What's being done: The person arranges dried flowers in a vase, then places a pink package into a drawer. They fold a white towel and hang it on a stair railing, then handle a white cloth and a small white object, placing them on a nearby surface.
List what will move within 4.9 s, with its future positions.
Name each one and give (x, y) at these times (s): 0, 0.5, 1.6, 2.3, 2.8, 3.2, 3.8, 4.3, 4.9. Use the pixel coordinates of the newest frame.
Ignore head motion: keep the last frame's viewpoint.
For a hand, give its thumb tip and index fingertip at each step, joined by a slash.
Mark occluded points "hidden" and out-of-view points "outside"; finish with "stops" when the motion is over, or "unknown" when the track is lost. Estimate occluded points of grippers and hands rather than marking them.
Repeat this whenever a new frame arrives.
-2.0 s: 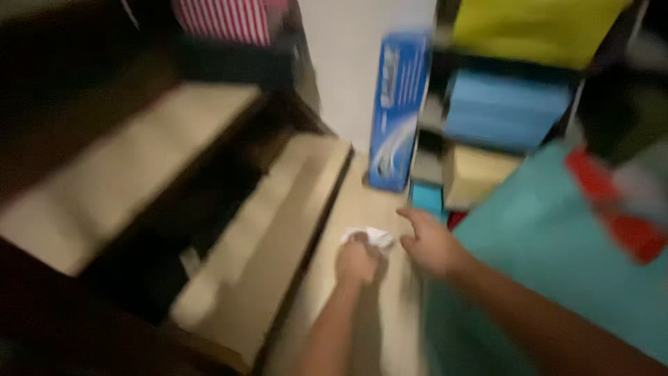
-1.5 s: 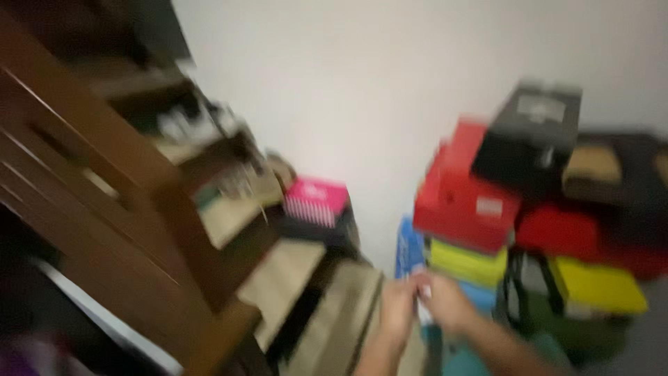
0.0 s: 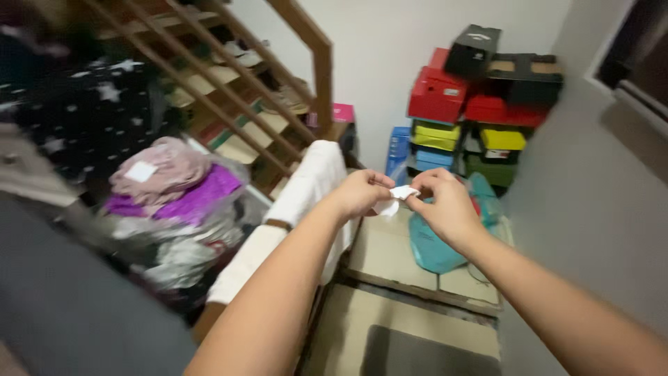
crumpled white paper: (395, 198) (290, 230) (245, 221) (303, 198) (306, 182) (311, 192) (274, 210) (240, 216) (337, 234)
small white cloth: hidden hidden (324, 268) (324, 268) (324, 268) (316, 242) (204, 208) (114, 195) (114, 195)
left hand: (390, 194)/(392, 188) (287, 232)/(289, 223) (258, 229)/(267, 229) (309, 253)/(314, 251) (319, 294)/(320, 288) (315, 244)/(312, 238) (241, 213)/(246, 199) (212, 247)/(220, 240) (296, 254)/(296, 248)
right hand: (408, 199)/(413, 194) (288, 231)/(302, 226) (227, 238)/(236, 223) (302, 202)/(298, 196) (305, 190)/(307, 187) (311, 209)/(313, 203) (276, 234)/(275, 218) (243, 242)/(240, 227) (335, 267)/(333, 248)

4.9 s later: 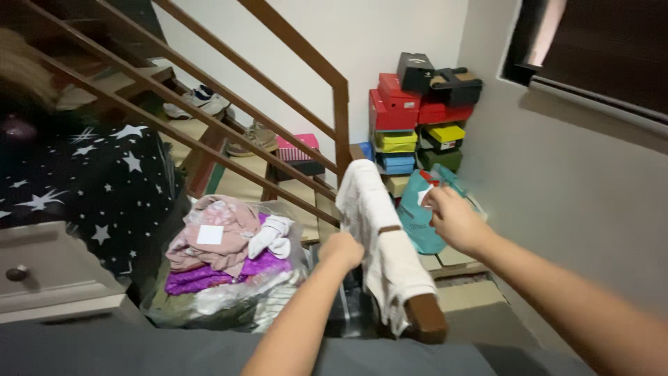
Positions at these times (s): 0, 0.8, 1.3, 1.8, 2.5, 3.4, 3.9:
crumpled white paper: (426, 196) (394, 250) (377, 253) (368, 213) (389, 212) (299, 214) (299, 360)
cream towel with frayed edge: (399, 272) (363, 264) (362, 255) (361, 275) stops
left hand: (359, 247)/(349, 247) (368, 252)/(355, 245) (367, 260)/(333, 249) (337, 222)/(329, 219) (345, 226)/(327, 224) (247, 244)/(233, 243) (252, 349)/(231, 328)
right hand: (436, 215)/(427, 206) (370, 256)/(381, 256) (360, 258)/(366, 257) (357, 222)/(353, 226) (380, 223)/(380, 218) (282, 220)/(285, 222) (301, 372)/(293, 362)

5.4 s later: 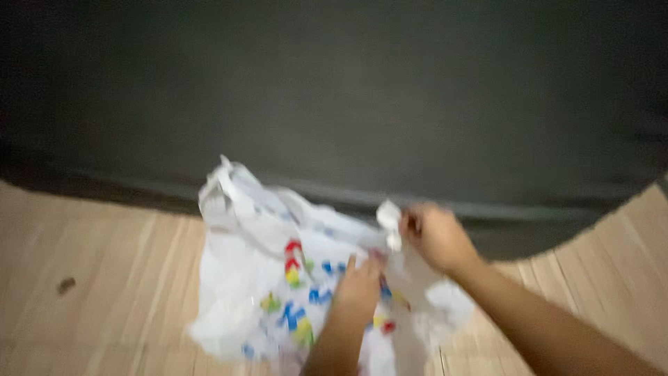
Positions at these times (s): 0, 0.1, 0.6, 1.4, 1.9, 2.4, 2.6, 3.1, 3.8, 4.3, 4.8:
crumpled white paper: (390, 222) (381, 209) hidden hidden hidden hidden hidden hidden hidden hidden hidden
white plastic bag with colorful print: (308, 287) (301, 278) (297, 279) (311, 293) (225, 301) hidden hidden hidden hidden hidden hidden
left hand: (374, 282)/(381, 261) (376, 274)/(376, 261) (363, 325)/(364, 313) (345, 323)/(342, 313) (414, 272)/(419, 182) unknown
right hand: (398, 226)/(402, 226) (399, 220)/(402, 220) (394, 276)/(380, 273) (415, 294)/(410, 263) (584, 220)/(565, 144) unknown

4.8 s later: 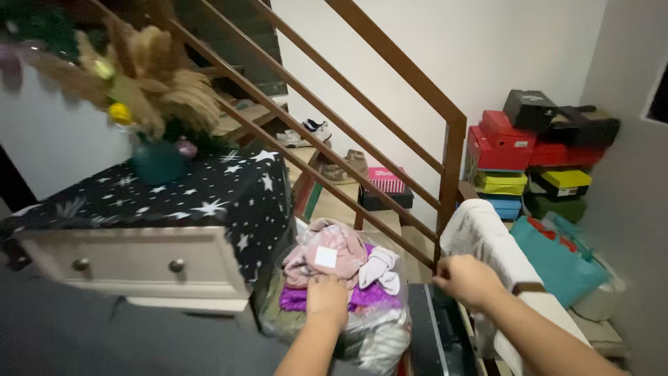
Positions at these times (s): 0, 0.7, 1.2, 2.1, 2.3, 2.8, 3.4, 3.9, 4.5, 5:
white square paper note: (326, 257) hidden hidden hidden (366, 287) (345, 267) (375, 262) (386, 266) (541, 306) hidden
pink floral garment: (325, 254) (352, 255) (365, 248) (367, 244) (370, 243) (368, 242) (368, 242) (352, 260) (328, 260) hidden
left hand: (338, 303)/(337, 288) (346, 285)/(342, 268) (390, 292)/(365, 274) (377, 292)/(356, 272) (356, 298)/(356, 278) (335, 270)/(336, 261) (356, 312)/(351, 311) (351, 311)/(350, 306) (482, 321)/(476, 281) outside
right hand: (436, 282)/(445, 279) (435, 290)/(429, 278) (407, 320)/(389, 293) (382, 281)/(376, 276) (379, 290)/(362, 278) (383, 277)/(375, 266) (380, 263)/(376, 254) (392, 266)/(387, 258) (548, 296)/(530, 279) unknown

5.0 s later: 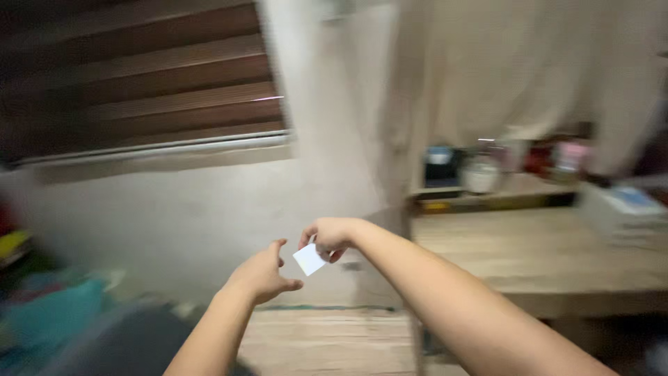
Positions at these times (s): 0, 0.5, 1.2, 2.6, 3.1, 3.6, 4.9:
white square paper note: (310, 259) (518, 226) (568, 214) (591, 204) (593, 201) hidden hidden
left hand: (299, 290)/(281, 241) (507, 225)/(505, 218) (554, 216)/(551, 215) (575, 204)/(565, 207) (580, 217)/(574, 223) (573, 222)/(572, 228) (281, 251)/(274, 256)
right hand: (325, 257)/(301, 252) (526, 228)/(506, 219) (585, 210)/(581, 218) (598, 202)/(608, 205) (611, 194)/(629, 197) (598, 205)/(607, 199) (313, 216)/(302, 204)

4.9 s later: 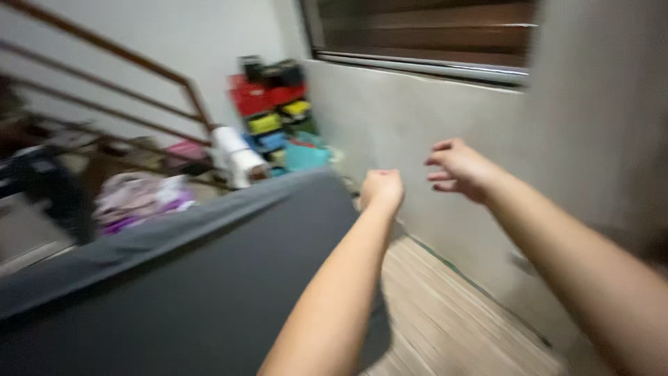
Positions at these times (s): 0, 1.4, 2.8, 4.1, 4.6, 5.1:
pink floral garment: (127, 196) (150, 189) (164, 210) (169, 195) (177, 204) (171, 227)
clear plastic bag of clothes: (146, 214) (146, 214) (187, 204) (195, 213) (198, 214) (199, 222)
left hand: (393, 175)/(391, 179) (184, 201)/(173, 200) (196, 200)/(188, 210) (165, 222)/(162, 223) (176, 193)/(170, 190) (181, 218)/(169, 210)
right hand: (430, 160)/(436, 150) (203, 174)/(199, 171) (193, 183)/(198, 187) (184, 201)/(190, 211) (188, 204)/(201, 217) (188, 205)/(188, 209)

